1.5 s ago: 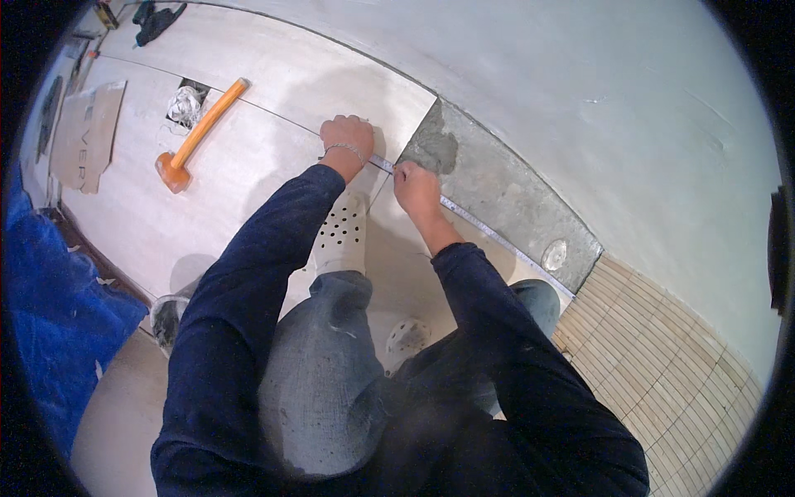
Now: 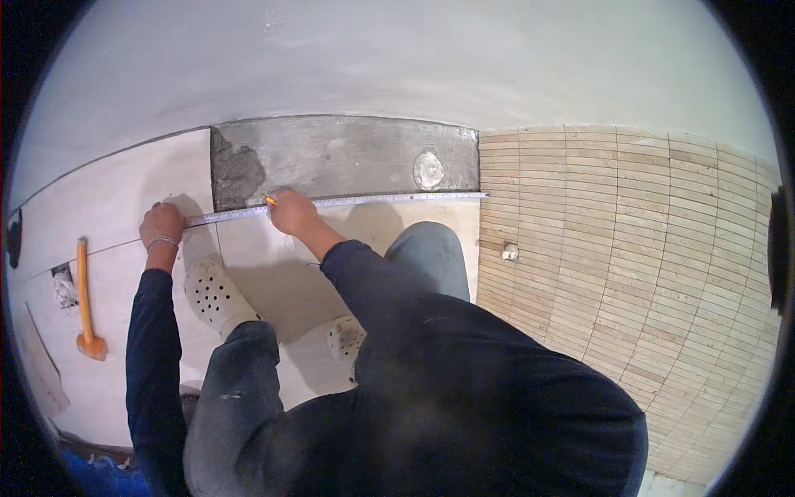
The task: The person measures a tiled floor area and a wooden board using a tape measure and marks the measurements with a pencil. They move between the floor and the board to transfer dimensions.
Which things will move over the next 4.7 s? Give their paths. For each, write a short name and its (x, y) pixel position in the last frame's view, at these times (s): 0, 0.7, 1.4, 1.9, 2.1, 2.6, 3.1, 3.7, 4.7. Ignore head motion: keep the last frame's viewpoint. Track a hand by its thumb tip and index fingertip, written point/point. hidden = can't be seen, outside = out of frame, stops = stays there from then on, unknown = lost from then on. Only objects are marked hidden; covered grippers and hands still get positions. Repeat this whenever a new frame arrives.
orange pencil: (271, 200) (268, 200) (271, 197) (271, 197) (271, 197) (283, 194) (278, 195) (257, 200) (242, 211)

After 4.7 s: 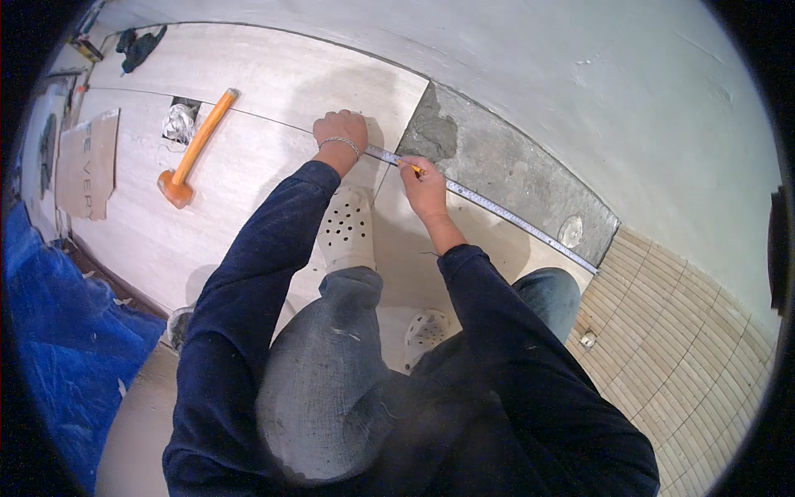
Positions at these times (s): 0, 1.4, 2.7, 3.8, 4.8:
tape measure: (368, 149) (368, 148) (365, 149) (362, 148) (385, 159)
orange pencil: (416, 169) (414, 167) (460, 163) (448, 177) (452, 177)
left hand: (355, 128)/(352, 127) (357, 130)/(351, 127) (355, 131)/(348, 126) (362, 149)/(350, 137) (385, 159)/(372, 149)
right hand: (403, 166)/(403, 163) (402, 164)/(403, 163) (448, 155)/(446, 160) (441, 176)/(445, 177) (445, 178)/(447, 177)

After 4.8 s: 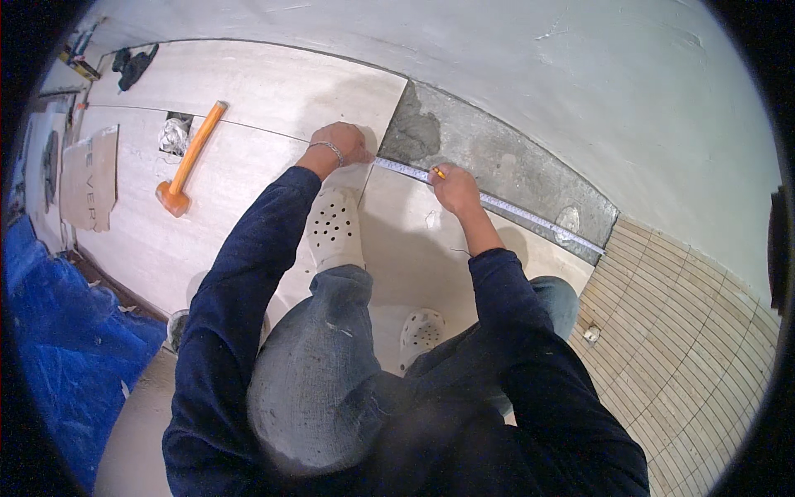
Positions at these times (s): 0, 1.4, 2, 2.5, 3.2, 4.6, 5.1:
tape measure: (371, 159) (188, 424) hidden hidden outside hidden hidden
orange pencil: (440, 174) (628, 400) (688, 366) hidden hidden hidden hidden
left hand: (370, 159)/(358, 151) (187, 431)/(173, 412) unknown
right hand: (432, 175)/(435, 174) (618, 416)/(621, 385) (677, 386)/(673, 360) (663, 357)/(658, 342) (658, 308)/(664, 269) unknown

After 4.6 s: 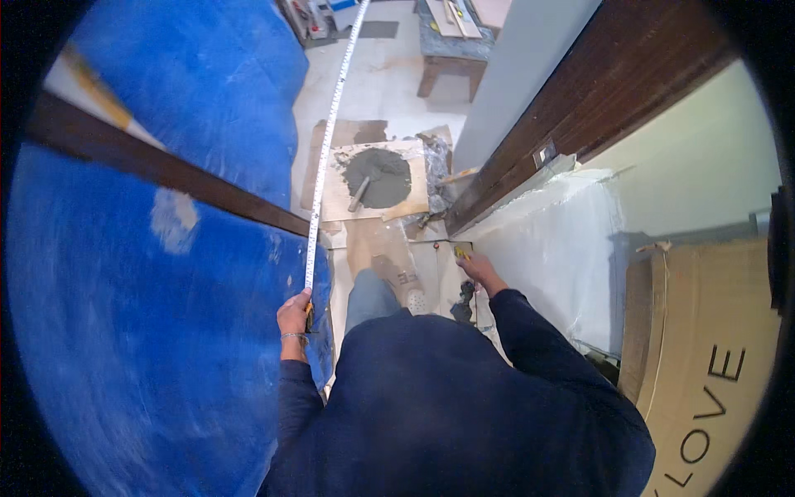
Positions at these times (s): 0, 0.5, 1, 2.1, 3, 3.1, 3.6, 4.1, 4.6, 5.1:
tape measure: (307, 308) (304, 184) (336, 84) (407, 11) (489, 27) (503, 28) (559, 46) (647, 78) (688, 104) (688, 102)
left hand: (308, 290)/(310, 299) (307, 174)/(306, 179) (344, 74)/(338, 84) (414, 7)/(411, 13) (492, 28)/(490, 31) (505, 29)/(505, 32) (566, 48)/(559, 48) (649, 80)/(649, 82) (692, 105)/(688, 106) (691, 101)/(687, 102)
right hand: (458, 261)/(464, 265) (467, 256)/(473, 268) (449, 133)/(452, 142) (497, 83)/(498, 86) (550, 113)/(548, 116) (553, 112)/(552, 114) (616, 105)/(613, 107) (646, 156)/(643, 156) (677, 167)/(674, 168) (682, 179)/(681, 180)

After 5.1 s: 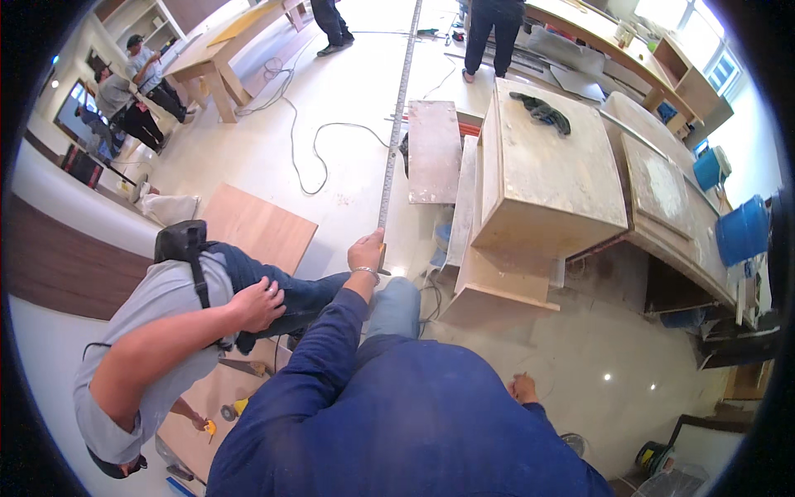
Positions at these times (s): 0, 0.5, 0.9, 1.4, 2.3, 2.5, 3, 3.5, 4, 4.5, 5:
tape measure: (379, 247) (333, 192) (299, 174) (283, 175) (288, 97) (297, 75) (323, 33) (343, 15) outside outside outside
left hand: (379, 230)/(378, 239) (333, 180)/(335, 192) (296, 162)/(302, 174) (280, 165)/(286, 175) (290, 89)/(288, 96) (298, 68)/(297, 75) (325, 29)/(323, 34) (346, 10)/(345, 15) outside outside outside
right hand: (512, 377)/(511, 382) (475, 278)/(477, 284) (425, 181)/(427, 188) (408, 165)/(410, 163) (368, 84)/(369, 90) (377, 78)/(379, 81) (400, 78)/(399, 81) (407, 10)/(407, 13) (410, 11)/(410, 14) outside outside

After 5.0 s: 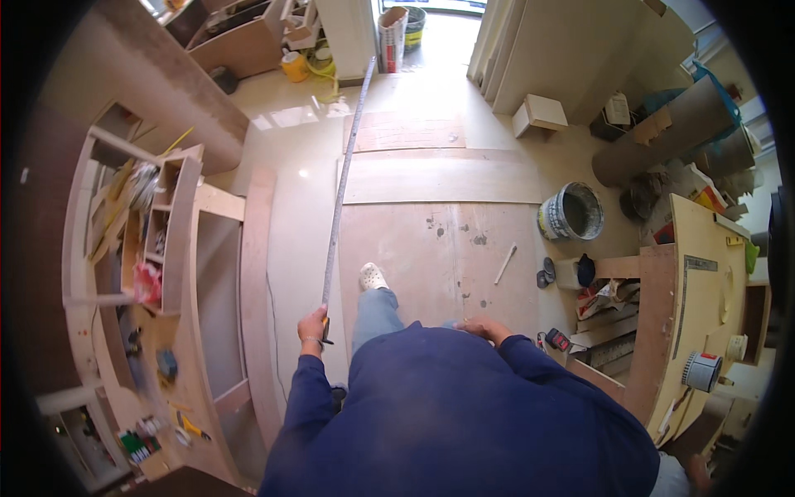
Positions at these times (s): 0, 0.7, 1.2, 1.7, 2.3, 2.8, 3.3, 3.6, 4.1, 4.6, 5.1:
tape measure: (323, 322) (324, 200) (328, 196) (335, 202) stops
orange pencil: hidden hidden hidden hidden (342, 178) (338, 182) (334, 186) (349, 177) (451, 163) (453, 164) (447, 161)
left hand: (324, 306)/(323, 316) (330, 197)/(322, 205) (334, 194)/(329, 198) (339, 201)/(335, 202) stops
right hand: (453, 328)/(466, 332) (443, 201)/(451, 213) (436, 164)/(444, 174) (446, 173)/(447, 180) (331, 177)/(326, 171) (325, 177)/(318, 175) (325, 181)/(317, 182) (342, 180)/(335, 180) (446, 159)/(445, 155) (446, 161)/(445, 157) (441, 158)/(441, 155)

